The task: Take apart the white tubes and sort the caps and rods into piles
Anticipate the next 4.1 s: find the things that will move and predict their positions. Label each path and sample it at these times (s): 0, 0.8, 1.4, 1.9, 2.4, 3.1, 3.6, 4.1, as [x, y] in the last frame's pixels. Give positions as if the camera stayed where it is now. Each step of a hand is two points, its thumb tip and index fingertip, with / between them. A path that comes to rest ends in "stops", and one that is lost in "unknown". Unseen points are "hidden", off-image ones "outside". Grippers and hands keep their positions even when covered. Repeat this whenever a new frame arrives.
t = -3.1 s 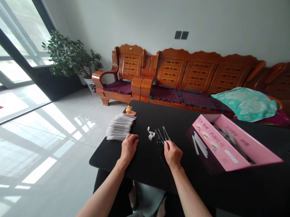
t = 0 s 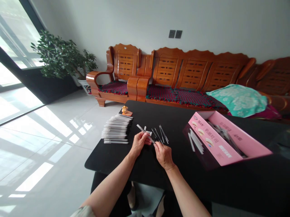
white tube: [146, 134] [146, 134] [145, 134] [145, 134] [140, 132] [135, 130] [143, 132] [141, 131]
thin rod: hidden hidden hidden hidden [152, 140] [157, 141] [162, 135] [159, 135]
left hand: [148, 133]/[150, 136] [148, 132]/[149, 135] [148, 133]/[149, 136] [148, 133]/[149, 136] [143, 131]/[145, 133] [135, 129]/[137, 130] [145, 132]/[147, 133] [144, 131]/[146, 132]
right hand: [156, 145]/[154, 145] [156, 144]/[155, 144] [155, 144]/[154, 144] [155, 144]/[155, 143] [159, 143]/[159, 144] [162, 143]/[160, 144] [167, 142]/[167, 144] [155, 153]/[154, 154]

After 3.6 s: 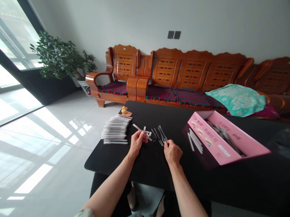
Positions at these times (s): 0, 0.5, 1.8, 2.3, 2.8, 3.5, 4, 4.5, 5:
white tube: [142, 132] [141, 132] [149, 146] [149, 146] [148, 144] [166, 146] [187, 141] [191, 143] [191, 143]
left hand: [145, 132]/[147, 133] [143, 131]/[145, 133] [146, 134]/[149, 137] [146, 134]/[148, 137] [145, 134]/[147, 137] [146, 135]/[145, 134] [147, 140]/[146, 136] [146, 139]/[146, 135] [131, 143]/[133, 140]
right hand: [166, 142]/[167, 144] [154, 153]/[153, 154] [151, 146]/[147, 151] [151, 144]/[145, 150] [149, 144]/[146, 149] [168, 147]/[166, 147] [188, 142]/[188, 143] [169, 138]/[169, 139] [161, 142]/[160, 143]

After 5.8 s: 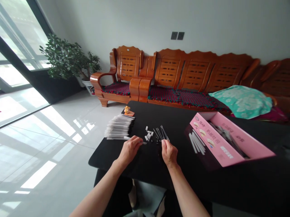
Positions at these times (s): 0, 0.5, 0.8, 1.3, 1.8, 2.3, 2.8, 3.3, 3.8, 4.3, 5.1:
white tube: [135, 140] [149, 133] [151, 136] [148, 134] [147, 134] [147, 134] [146, 134] [147, 134] [146, 133] [146, 134] [142, 132]
left hand: [141, 142]/[143, 143] [153, 139]/[156, 136] [147, 133]/[147, 134] [148, 132]/[150, 134] [148, 132]/[149, 135] [148, 132]/[149, 135] [148, 132]/[148, 135] [148, 132]/[148, 135] [148, 132]/[148, 135] [148, 132]/[148, 135] [144, 130]/[144, 134]
right hand: [163, 142]/[161, 143] [159, 144]/[158, 144] [162, 143]/[160, 141] [158, 145]/[156, 143] [157, 144]/[155, 144] [156, 144]/[155, 145] [156, 144]/[155, 144] [156, 144]/[155, 144] [155, 144]/[155, 143] [155, 144]/[155, 144] [158, 142]/[157, 142]

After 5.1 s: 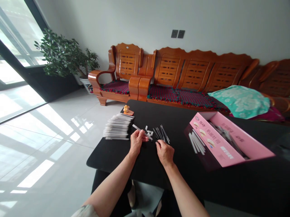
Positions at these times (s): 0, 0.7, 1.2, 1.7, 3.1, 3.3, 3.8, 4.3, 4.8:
white tube: [142, 132] [137, 130] [144, 132] [151, 140] [163, 144] [183, 143] [189, 141] [190, 144] [190, 144]
thin rod: [155, 140] [158, 142] [165, 135] hidden hidden hidden hidden hidden hidden
left hand: [144, 130]/[144, 133] [137, 128]/[139, 130] [145, 131]/[146, 132] [147, 132]/[150, 133] [145, 132]/[147, 132] [147, 135]/[146, 133] [145, 137]/[146, 131] [138, 139]/[140, 135] [130, 143]/[133, 143]
right hand: [158, 142]/[157, 142] [164, 143]/[162, 144] [170, 140]/[169, 142] [155, 145]/[153, 149] [164, 145]/[163, 145] [181, 144]/[181, 144] [189, 143]/[188, 141] [164, 143]/[163, 143] [164, 143]/[162, 144]

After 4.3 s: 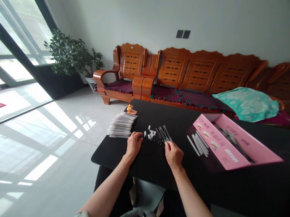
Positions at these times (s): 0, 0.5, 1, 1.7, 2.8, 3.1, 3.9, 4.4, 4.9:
white tube: [120, 137] [123, 140] [142, 144] [151, 133] [150, 134] [150, 134] [150, 135] [149, 134] [148, 133]
left hand: [142, 138]/[143, 135] [134, 142]/[137, 142] [151, 148]/[154, 147] [152, 132]/[153, 135] [151, 132]/[152, 135] [151, 132]/[152, 135] [151, 131]/[152, 135] [151, 132]/[152, 135] [149, 130]/[150, 133]
right hand: [167, 143]/[166, 143] [167, 143]/[165, 144] [157, 149]/[155, 148] [162, 144]/[160, 141] [160, 145]/[158, 145] [159, 145]/[158, 144] [159, 144]/[159, 144] [158, 145]/[158, 143] [159, 145]/[158, 146]

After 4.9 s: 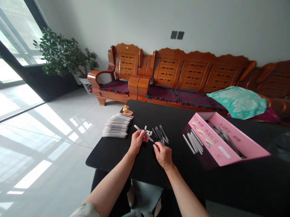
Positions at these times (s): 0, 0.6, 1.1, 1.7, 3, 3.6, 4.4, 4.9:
white tube: [144, 133] [144, 134] [139, 130] [139, 130] [150, 141] [152, 145] hidden hidden
thin rod: hidden hidden [150, 140] [162, 135] hidden hidden hidden hidden
left hand: [145, 130]/[146, 134] [146, 131]/[146, 134] [141, 129]/[143, 132] [141, 129]/[143, 132] [147, 132]/[149, 136] [142, 129]/[145, 131] [147, 137]/[147, 132] [144, 136]/[145, 132]
right hand: [155, 145]/[155, 145] [157, 142]/[155, 140] [156, 144]/[155, 142] [166, 141]/[166, 142] [150, 142]/[150, 148] [154, 147]/[151, 150] [178, 142]/[178, 143] [178, 142]/[178, 145]

